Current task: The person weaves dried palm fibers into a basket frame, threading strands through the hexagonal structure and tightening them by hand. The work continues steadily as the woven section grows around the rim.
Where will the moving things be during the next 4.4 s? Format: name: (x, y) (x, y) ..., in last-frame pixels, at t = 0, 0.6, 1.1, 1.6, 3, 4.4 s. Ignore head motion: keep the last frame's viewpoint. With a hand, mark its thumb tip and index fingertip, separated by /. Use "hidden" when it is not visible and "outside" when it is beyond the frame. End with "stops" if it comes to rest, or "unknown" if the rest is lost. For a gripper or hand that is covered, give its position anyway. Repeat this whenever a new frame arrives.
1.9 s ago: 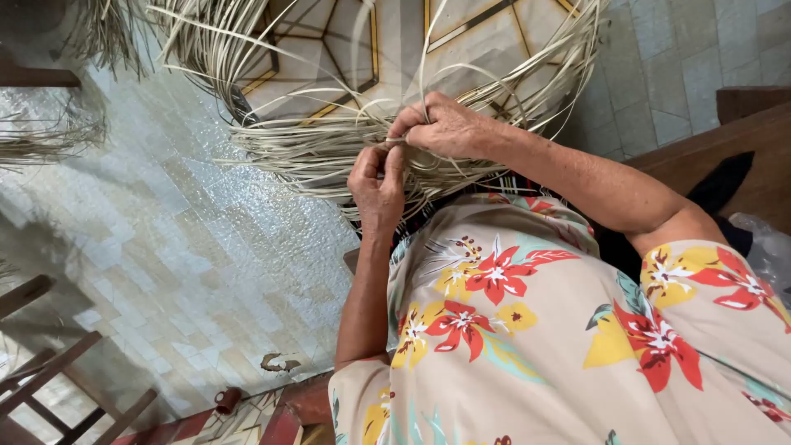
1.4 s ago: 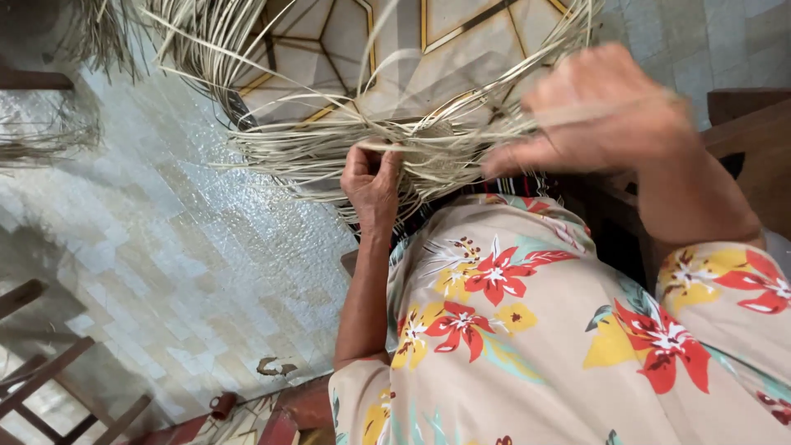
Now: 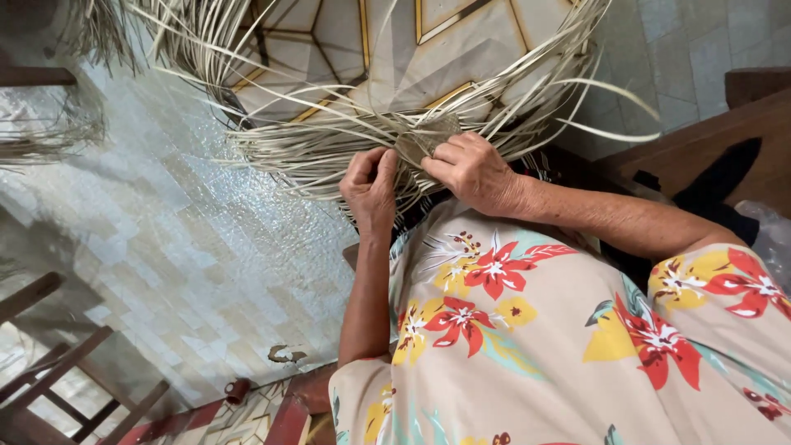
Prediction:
left hand: (387, 148)/(389, 147) (392, 147)/(400, 163) (396, 153)/(398, 170) (394, 147)/(392, 149) (402, 158)/(406, 167) (390, 153)/(374, 145)
right hand: (424, 168)/(427, 164) (407, 153)/(416, 153) (416, 166)/(426, 166) (418, 177)/(418, 153) (417, 169)/(425, 167) (413, 179)/(419, 170)

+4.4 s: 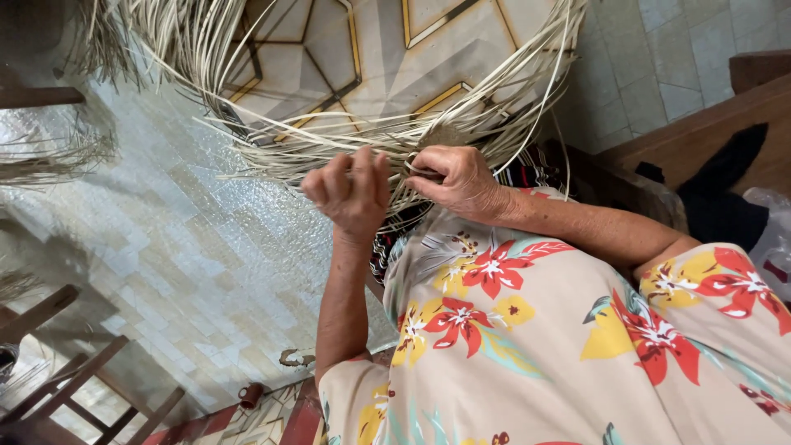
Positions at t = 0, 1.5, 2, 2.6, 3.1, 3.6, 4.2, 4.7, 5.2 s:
palm fiber weaving with long loose strands: (418, 136) (415, 141) (416, 145) (411, 149) (406, 154) (415, 166) (408, 153) (412, 151) (423, 152)
left hand: (382, 158)/(366, 150) (397, 168)/(392, 171) (401, 171)/(399, 182) (405, 173)/(399, 178) (410, 172)/(403, 178) (411, 179)/(395, 193) (414, 172)/(406, 190) (420, 175)/(411, 194) (423, 171)/(416, 180)
right hand: (408, 181)/(413, 172) (410, 166)/(413, 177) (411, 168)/(411, 178) (415, 169)/(407, 164) (391, 169)/(393, 167) (388, 161)/(388, 164) (420, 192)/(427, 189) (419, 204)/(431, 202) (435, 185)/(446, 186)

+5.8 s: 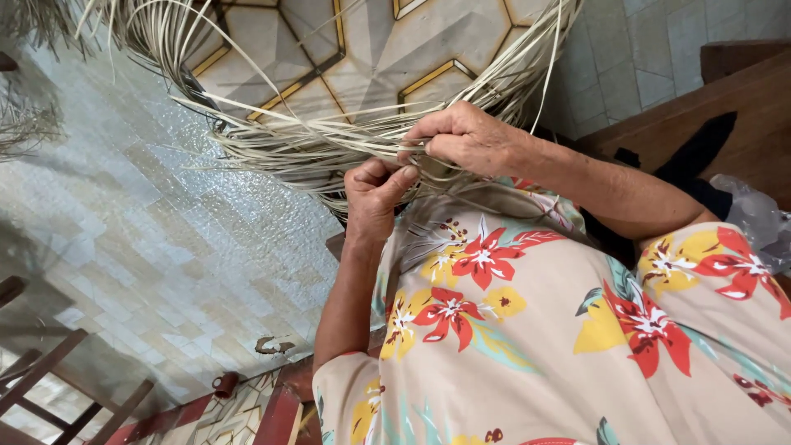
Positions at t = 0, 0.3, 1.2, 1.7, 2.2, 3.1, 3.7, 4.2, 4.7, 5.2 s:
palm fiber weaving with long loose strands: (408, 138) (409, 138) (413, 139) (427, 141) (423, 140) (409, 136) stops
left hand: (413, 170)/(408, 175) (410, 162)/(407, 171) (410, 156)/(405, 170) (413, 159)/(375, 188) (412, 155)/(375, 184) (401, 163)/(399, 159) (408, 164)/(402, 160) stops
right hand: (433, 149)/(407, 155) (438, 153)/(405, 153) (426, 173)/(436, 172) (535, 75)/(570, 59) unknown

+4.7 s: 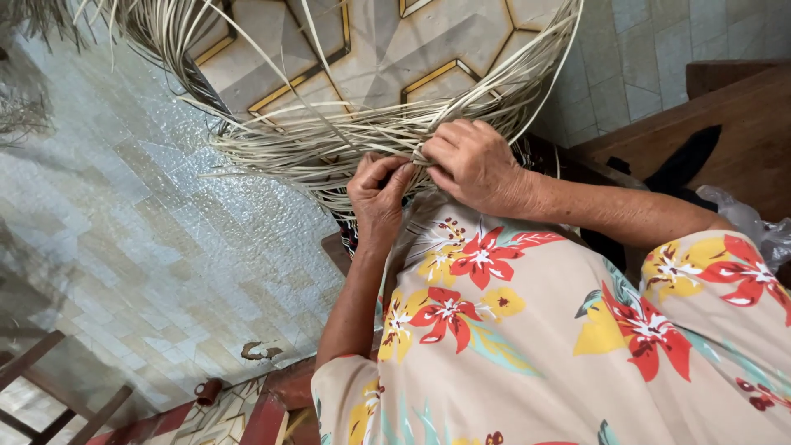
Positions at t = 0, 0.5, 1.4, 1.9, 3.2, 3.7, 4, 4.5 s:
left hand: (413, 162)/(407, 158) (410, 160)/(408, 154) (409, 164)/(409, 164) (408, 159)/(409, 162) (411, 154)/(413, 161) (415, 159)/(404, 179) (410, 153)/(409, 170) (414, 151)/(413, 163)
right hand: (424, 164)/(431, 155) (423, 167)/(442, 162) (419, 156)/(404, 163) (400, 158)/(395, 154) (429, 174)/(432, 176) (423, 108)/(410, 112) (426, 210)/(414, 203) (435, 190)/(449, 163)

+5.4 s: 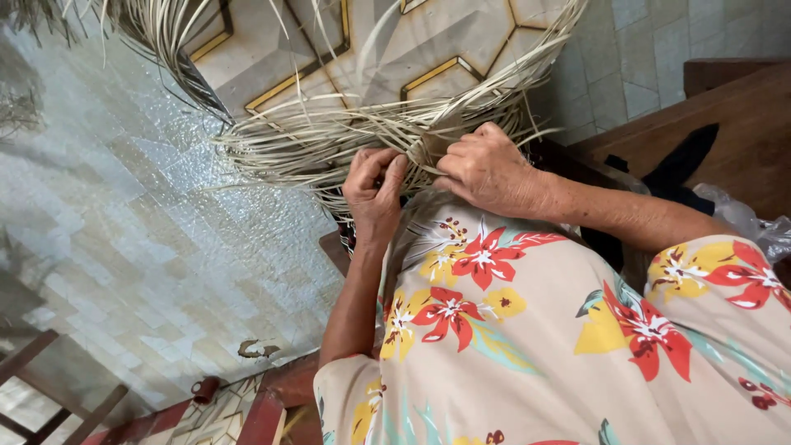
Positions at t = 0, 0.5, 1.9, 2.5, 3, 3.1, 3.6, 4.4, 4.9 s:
palm fiber weaving with long loose strands: (423, 136) (399, 135) (388, 135) (382, 138) (388, 138) (388, 138) (398, 133) (417, 135) (416, 143)
left hand: (395, 152)/(401, 146) (397, 146)/(404, 147) (394, 148)/(397, 174) (398, 157)/(394, 153) (391, 154)/(394, 150) (391, 154)/(393, 152) (400, 154)/(400, 154) (399, 157)/(400, 170) (252, 115)/(253, 119)
right hand: (432, 178)/(446, 168) (397, 148)/(398, 141) (393, 152)/(389, 152) (379, 141)/(385, 135) (380, 153)/(383, 147) (378, 147)/(380, 144) (406, 170)/(406, 166) (421, 192)/(434, 149) (439, 197)/(448, 177)

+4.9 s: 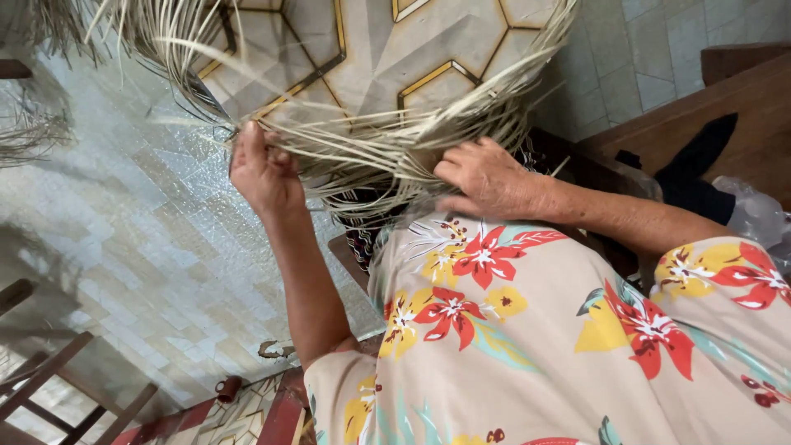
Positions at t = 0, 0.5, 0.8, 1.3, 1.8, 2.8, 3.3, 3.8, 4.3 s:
palm fiber weaving with long loose strands: (414, 146) (406, 161) (418, 186) (404, 106) (404, 94) (414, 83) (389, 83) (401, 82) (395, 71)
left hand: (255, 126)/(257, 129) (409, 228)/(425, 208) (341, 140)/(300, 105) outside (369, 133)/(375, 108) (378, 125)/(362, 132) (374, 117)/(363, 128) (357, 116)/(364, 137) (378, 125)/(366, 122)
right hand: (439, 198)/(448, 178) (424, 210)/(427, 211) (436, 220)/(422, 224) (421, 138)/(397, 137) (430, 129)/(434, 141) (458, 39)/(454, 22) outside (404, 111)/(413, 108) (383, 117)/(373, 115)

